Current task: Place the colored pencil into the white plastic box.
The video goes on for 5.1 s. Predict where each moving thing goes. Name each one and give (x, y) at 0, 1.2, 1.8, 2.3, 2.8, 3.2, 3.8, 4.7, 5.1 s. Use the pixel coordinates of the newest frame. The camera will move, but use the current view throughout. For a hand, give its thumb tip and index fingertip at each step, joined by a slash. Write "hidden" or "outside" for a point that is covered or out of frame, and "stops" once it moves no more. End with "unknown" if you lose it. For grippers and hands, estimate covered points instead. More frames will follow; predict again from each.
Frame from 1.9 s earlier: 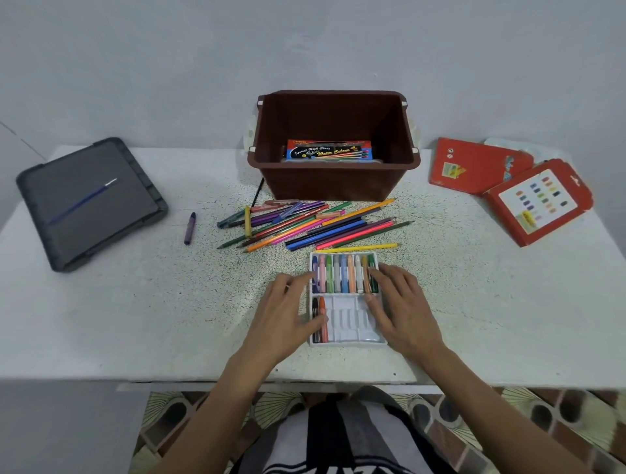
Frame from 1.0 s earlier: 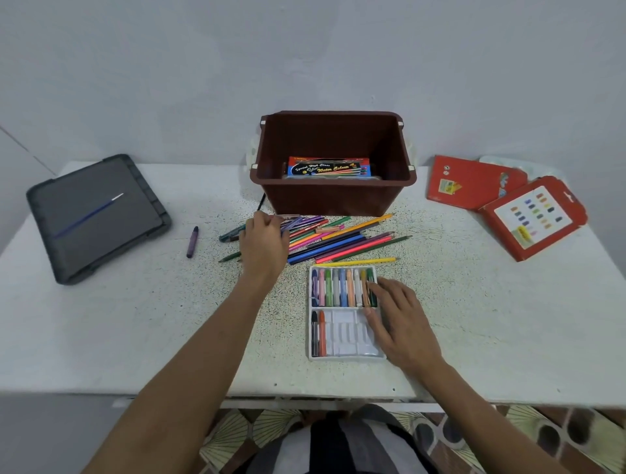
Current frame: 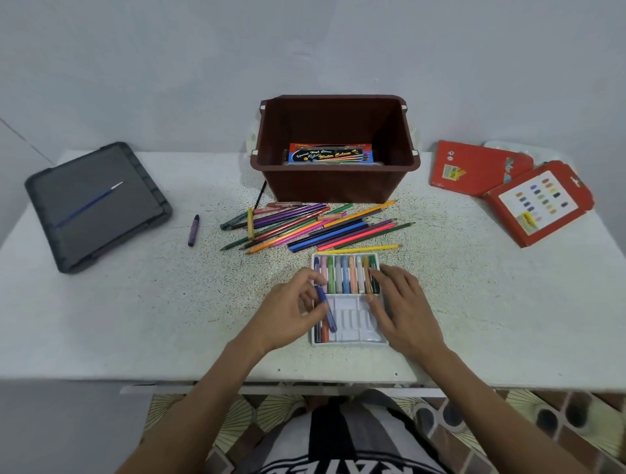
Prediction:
yellow oil pastel: (250, 223) (250, 223) (252, 211) (338, 300) (341, 318) stops
brown oil pastel: (284, 204) (284, 204) (284, 204) (284, 204) (284, 204) (284, 204) (302, 235) (335, 287) (348, 318)
left hand: (327, 306)/(325, 287) (279, 243)/(270, 231) (254, 213)/(245, 203) (340, 295)/(342, 275) (345, 315)/(339, 289) (340, 302)/(329, 278) (278, 204)/(265, 192) (335, 278)/(330, 261) (352, 312)/(348, 291)

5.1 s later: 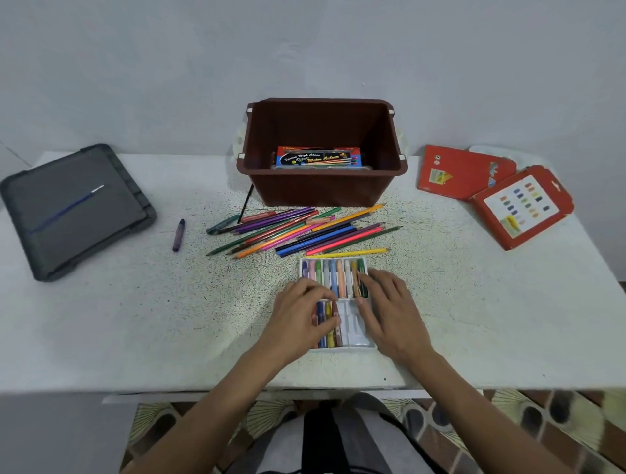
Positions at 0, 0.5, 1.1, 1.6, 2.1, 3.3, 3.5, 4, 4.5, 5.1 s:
red oil pastel: (256, 216) (256, 216) hidden hidden (343, 300) (348, 325) stops
teal oil pastel: (223, 224) (223, 224) (223, 224) (223, 224) (223, 224) (223, 224) (223, 224) (234, 207) (342, 287) (359, 323)
left hand: (341, 317)/(336, 296) (340, 317)/(326, 270) (252, 217)/(255, 205) (261, 217)/(262, 213) (344, 297)/(344, 272) (276, 245)/(262, 231) (234, 220)/(231, 211) (226, 210)/(230, 200) (337, 284)/(341, 264) (355, 313)/(350, 293)
right hand: (362, 298)/(363, 277) (363, 299)/(364, 277) (364, 297)/(363, 277) (363, 296)/(364, 276) (363, 295)/(364, 276) (365, 295)/(364, 278) (365, 295)/(364, 279) (366, 295)/(364, 278) (370, 293)/(366, 278) (374, 295)/(367, 278)

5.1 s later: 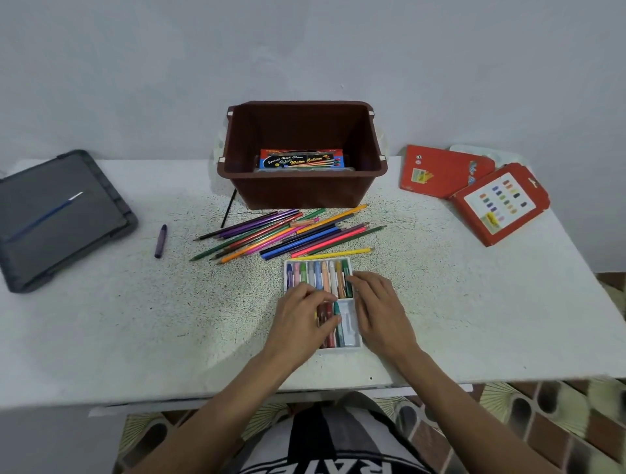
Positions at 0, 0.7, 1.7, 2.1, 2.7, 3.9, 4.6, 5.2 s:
purple oil pastel: (160, 240) (160, 240) (281, 251) (345, 317) (346, 325) stops
orange-brown oil pastel: hidden hidden hidden hidden hidden hidden (351, 270) (351, 316)
left hand: (340, 314)/(334, 294) (238, 244)/(238, 237) (282, 247)/(284, 231) (349, 309)/(350, 289) (349, 319)/(341, 290) (289, 301)/(293, 279) (303, 325)/(303, 283) (307, 332)/(305, 282)
right hand: (358, 295)/(351, 279) (359, 295)/(353, 282) (356, 294)/(350, 280) (361, 298)/(353, 279) (361, 298)/(353, 279) (312, 230)/(299, 219) (338, 263)/(333, 254) (350, 320)/(343, 305)

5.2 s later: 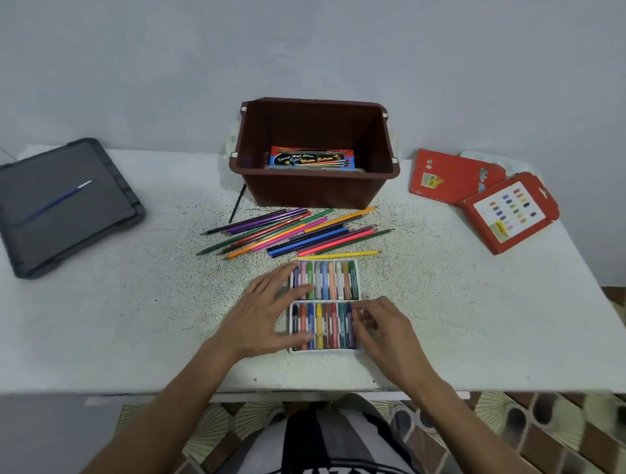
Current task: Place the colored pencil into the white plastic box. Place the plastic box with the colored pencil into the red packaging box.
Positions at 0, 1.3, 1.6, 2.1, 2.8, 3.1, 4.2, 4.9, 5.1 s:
white plastic pastel tray: (325, 304) (325, 304) (325, 304) (326, 304) (327, 319) stops
red oil pastel packaging box: (510, 212) (510, 212) (510, 212) (510, 212) (510, 212) (510, 212) (477, 213) (334, 282) (326, 288)
orange-brown oil pastel: (357, 318) hidden hidden hidden (359, 332) stops
left hand: (312, 331)/(312, 282) (322, 318)/(321, 273) (322, 317)/(321, 275) (323, 317)/(323, 275) (410, 257)/(411, 233) (469, 214)/(468, 199) (434, 198)/(430, 189) (275, 255)/(276, 238) (264, 268)/(269, 257)
right hand: (356, 321)/(349, 306) (334, 311)/(334, 275) (335, 312)/(332, 276) (334, 311)/(334, 276) (450, 250)/(444, 232) (526, 218)/(522, 209) (528, 214)/(536, 214) (380, 286)/(375, 289) (375, 295)/(367, 296)

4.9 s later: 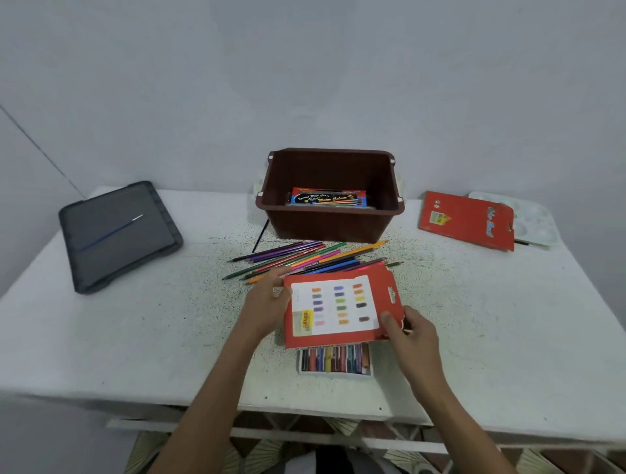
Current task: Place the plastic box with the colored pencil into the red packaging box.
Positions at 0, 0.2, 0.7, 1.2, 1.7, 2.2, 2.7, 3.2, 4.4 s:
white plastic pastel tray: (335, 358) (335, 358) (335, 358) (335, 358) (335, 358) (335, 358) (335, 358) (335, 358) (346, 335)
red oil pastel packaging box: (341, 307) (334, 312) (336, 310) (325, 296) (324, 310) (312, 312) (302, 311) (280, 308) (244, 312)
left hand: (289, 280)/(291, 266) (279, 291)/(284, 281) (285, 337)/(289, 292) (278, 307)/(283, 299) (309, 320)/(284, 265) (322, 359)/(329, 274) (315, 353)/(329, 279) (292, 346)/(306, 285) (254, 348)/(268, 290)
right hand: (384, 312)/(379, 315) (379, 320)/(372, 320) (385, 312)/(376, 307) (388, 291)/(361, 289) (359, 312)/(356, 289) (347, 307)/(346, 291) (350, 312)/(327, 303) (344, 309)/(332, 309) (375, 348)/(311, 327)

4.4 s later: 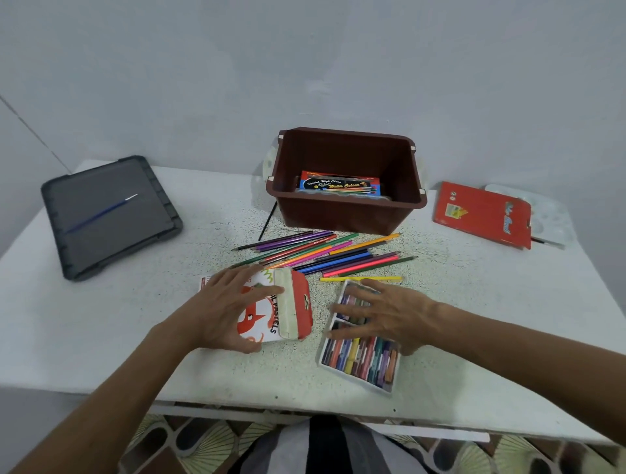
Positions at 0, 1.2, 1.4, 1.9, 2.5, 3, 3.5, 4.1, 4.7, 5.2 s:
white plastic pastel tray: (363, 335) (400, 330) (397, 329) (393, 334) (385, 330) (384, 329) (377, 329) stops
red oil pastel packaging box: (254, 307) (306, 315) (304, 317) (306, 319) (312, 319) stops
left hand: (265, 346)/(279, 284) (320, 360)/(342, 302) (316, 358)/(344, 303) (320, 362)/(347, 304) (326, 363)/(350, 301) (325, 362)/(349, 302) (326, 362)/(350, 301) (327, 363)/(351, 305) stops
right hand: (390, 347)/(325, 325) (397, 367)/(377, 297) (391, 364)/(371, 296) (382, 367)/(362, 300) (365, 366)/(364, 296) (415, 310)/(418, 297) (384, 319)/(376, 301) (380, 324)/(373, 302) (368, 323)/(372, 306) (370, 332)/(368, 314)

